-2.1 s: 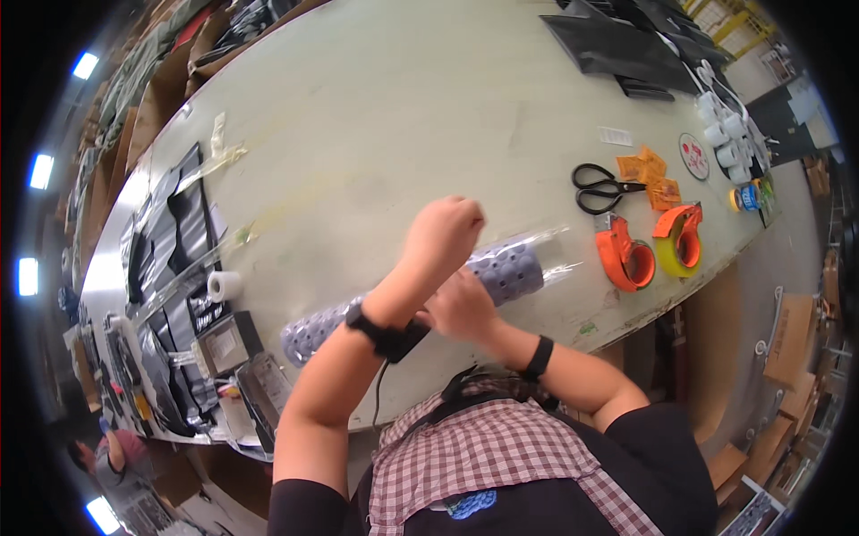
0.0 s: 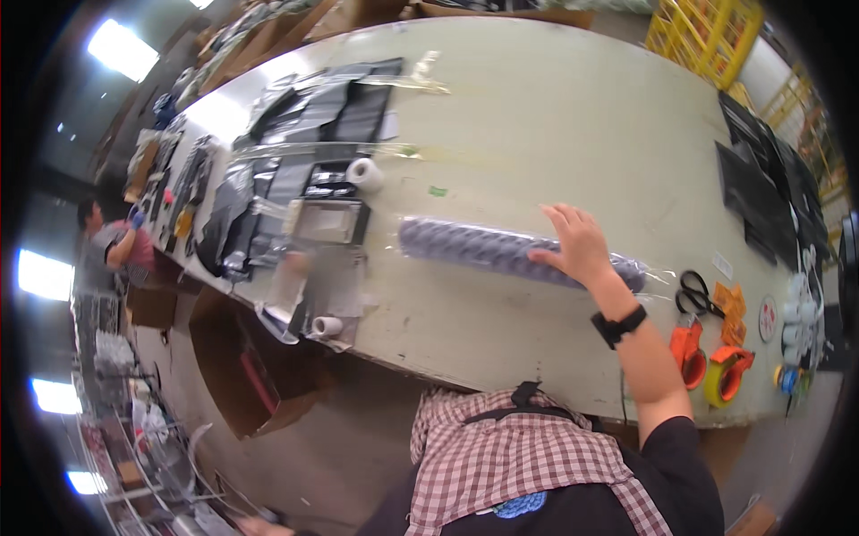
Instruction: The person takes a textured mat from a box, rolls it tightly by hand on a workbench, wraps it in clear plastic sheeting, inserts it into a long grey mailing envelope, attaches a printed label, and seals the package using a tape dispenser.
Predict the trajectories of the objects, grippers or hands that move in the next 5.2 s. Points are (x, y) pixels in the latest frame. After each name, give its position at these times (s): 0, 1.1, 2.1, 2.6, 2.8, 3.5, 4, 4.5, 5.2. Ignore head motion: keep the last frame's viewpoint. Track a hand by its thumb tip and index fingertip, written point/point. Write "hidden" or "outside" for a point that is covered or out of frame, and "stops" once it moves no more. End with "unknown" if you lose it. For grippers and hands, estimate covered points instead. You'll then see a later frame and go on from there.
rolled purple-grey textured mat in clear plastic: (517, 255) (591, 257) (591, 248) (580, 313) (563, 355) (535, 389) (543, 379) (543, 375) (487, 288)
long grey mailing envelope: hidden (292, 153) (417, 195) (552, 177) (548, 161) (616, 212) (623, 209) (621, 207) (559, 147)
left hand: (236, 510)/(227, 508) (272, 238)/(271, 224) (382, 341)/(390, 328) (495, 254)/(513, 240) (523, 249)/(532, 233) (532, 256)/(539, 253) (527, 242)/(519, 246) (517, 259)/(514, 253) (480, 224)/(474, 220)
right hand: (523, 262)/(535, 212) (597, 310)/(629, 285) (421, 124)/(450, 96) (582, 333)/(601, 305) (556, 433)/(577, 381) (540, 425)/(542, 399) (559, 403)/(529, 403) (562, 398)/(532, 398) (529, 261)/(542, 258)

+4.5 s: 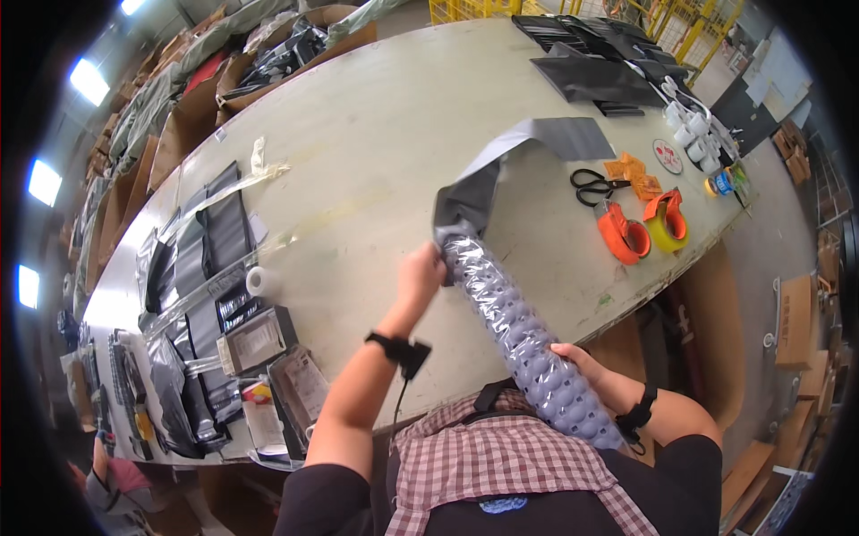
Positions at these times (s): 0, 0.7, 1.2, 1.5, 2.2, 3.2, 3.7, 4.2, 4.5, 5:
rolled purple-grey textured mat in clear plastic: (519, 335) (426, 302) (425, 304) (450, 339) hidden hidden hidden hidden hidden hidden
long grey mailing envelope: (490, 161) (411, 148) (396, 137) (381, 205) (403, 239) (396, 226) (397, 224) (400, 219) stops
left hand: (434, 262)/(428, 259) (386, 255)/(379, 255) (379, 265)/(377, 272) (423, 345)/(417, 345) (472, 373)/(462, 381) (285, 342)/(281, 338) (265, 343)/(260, 333) (286, 424)/(271, 420) (289, 422)/(272, 420) (278, 420)/(272, 421)
right hand: (551, 342)/(528, 360) (444, 256)/(454, 247) (427, 238)/(427, 238) (471, 309)/(476, 308) (456, 315)/(448, 313) (468, 327)/(485, 322) (471, 332)/(488, 327) (482, 340)/(495, 339) stops

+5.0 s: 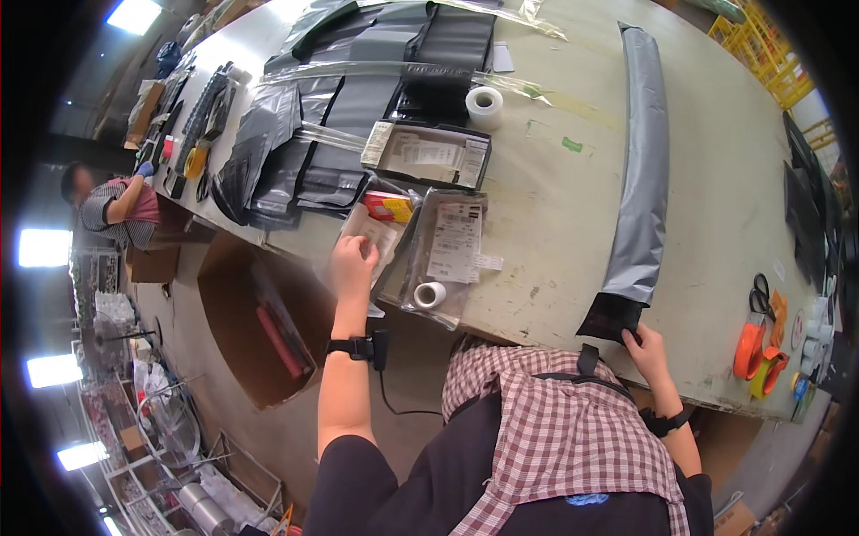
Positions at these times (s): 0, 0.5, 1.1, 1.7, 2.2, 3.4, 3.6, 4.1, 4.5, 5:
long grey mailing envelope: (646, 174) (644, 174) (644, 176) (642, 179) (642, 180) (646, 193) (641, 185) (635, 191) (625, 184) (634, 185)
left hand: (372, 244)/(363, 240) (371, 242)/(360, 234) (367, 236)/(364, 237) (370, 239)/(356, 232) (365, 233)/(355, 232) (593, 330)/(602, 327) (602, 328)/(610, 324) (613, 326)/(616, 319) (416, 388)/(419, 374) (628, 252)/(644, 225)
right hand: (624, 328)/(629, 333) (623, 329)/(627, 334) (622, 332)/(626, 332) (621, 333)/(624, 335) (621, 334)/(625, 335) (621, 320)/(616, 309) (629, 305)/(638, 296) (625, 307)/(614, 313) (642, 307)/(647, 285) (628, 309)/(623, 300)

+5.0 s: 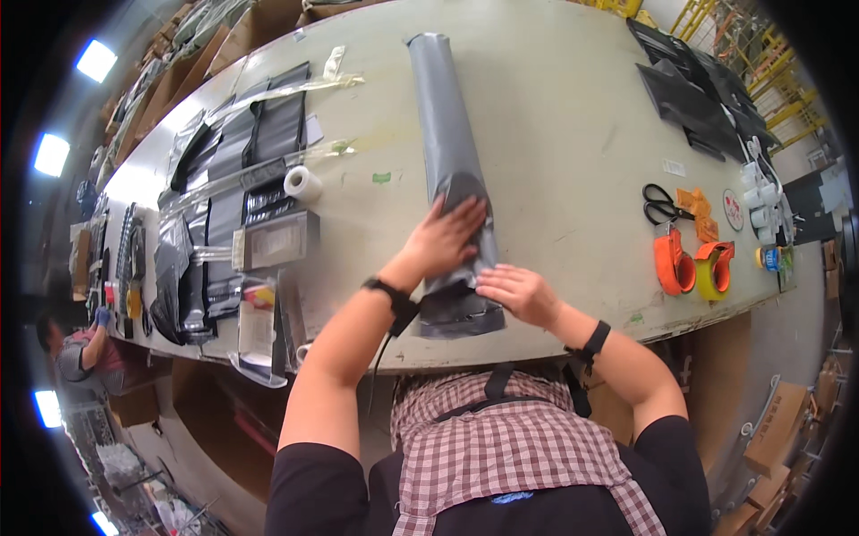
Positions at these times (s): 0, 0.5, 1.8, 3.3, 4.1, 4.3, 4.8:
long grey mailing envelope: (456, 181) (475, 215) (467, 231) (446, 232) stops
printed shipping label: (319, 302) (319, 302) (321, 299) (437, 235) (420, 249) (424, 280) (465, 290)
left hand: (473, 243)/(481, 211) (462, 247)/(453, 243) (338, 277)/(323, 280) (428, 295)/(429, 292) (430, 298)/(431, 298) (430, 296)/(430, 295) (391, 356)/(393, 350)
right hand: (495, 295)/(484, 289) (514, 230)/(521, 246) (505, 258)/(504, 258) (464, 245)/(441, 229) (454, 248)/(450, 218) (441, 298)/(438, 289) (524, 236)/(513, 242)

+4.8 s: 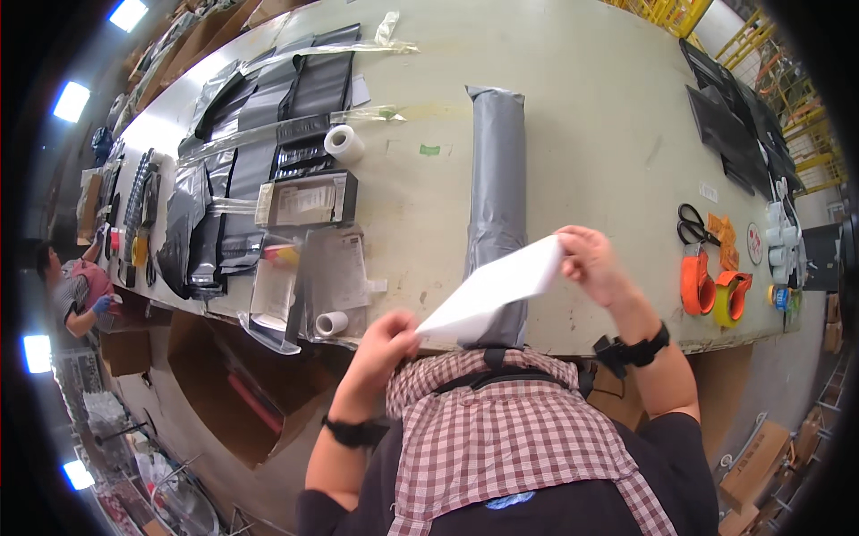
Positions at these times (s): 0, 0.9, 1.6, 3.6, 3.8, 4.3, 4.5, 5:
long grey mailing envelope: (498, 214) (520, 222) (494, 276) (477, 289) (479, 294) (524, 274) (570, 309) outside
printed shipping label: (510, 277) (526, 178) (493, 278) hidden hidden hidden hidden hidden
orange tape dispenser with green tape: (697, 283) (697, 283) (638, 302) (514, 391) (580, 388) (645, 302) stops
left hand: (414, 336)/(416, 329) (525, 200)/(524, 164) (520, 309)/(498, 238) (459, 399)/(425, 358) (443, 396)/(425, 351) (519, 389)/(516, 356) (535, 350)/(544, 343) (514, 101)/(508, 90)
right hand: (569, 231)/(556, 236) (508, 205)/(524, 174) (626, 335)/(637, 326) (524, 381)/(550, 379) (596, 362)/(597, 368) (531, 375)/(547, 339) (607, 408)/(584, 377) (646, 88)/(650, 64)

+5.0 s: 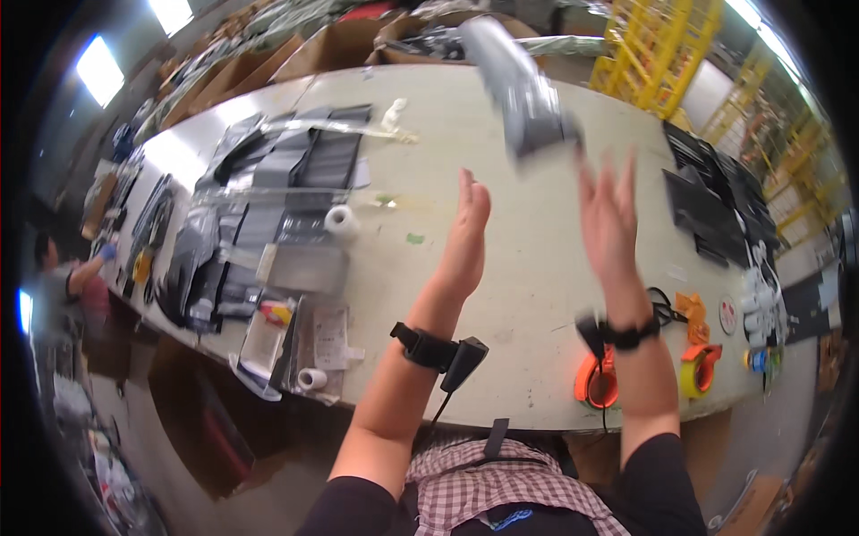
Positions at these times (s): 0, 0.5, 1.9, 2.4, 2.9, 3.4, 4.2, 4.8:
orange tape dispenser with green tape: (596, 378) (598, 369) (633, 357) stops
printed shipping label with small tag: (330, 338) (330, 338) (330, 338) (330, 338) (334, 331) (476, 418) (583, 497) (629, 500)
left hand: (484, 204)/(486, 190) (451, 436)/(459, 399) (450, 430)/(469, 406) (449, 438)/(457, 419) (391, 429)/(399, 416) (401, 393)/(394, 367) (568, 497)/(565, 494) (620, 498)/(617, 499)
right hand: (598, 188)/(611, 162) (588, 384)/(590, 362) (513, 373)/(511, 367) (375, 356)/(376, 336) (362, 340)/(365, 339) (465, 422)/(465, 412) (589, 515)/(596, 516) (623, 513)/(616, 512)

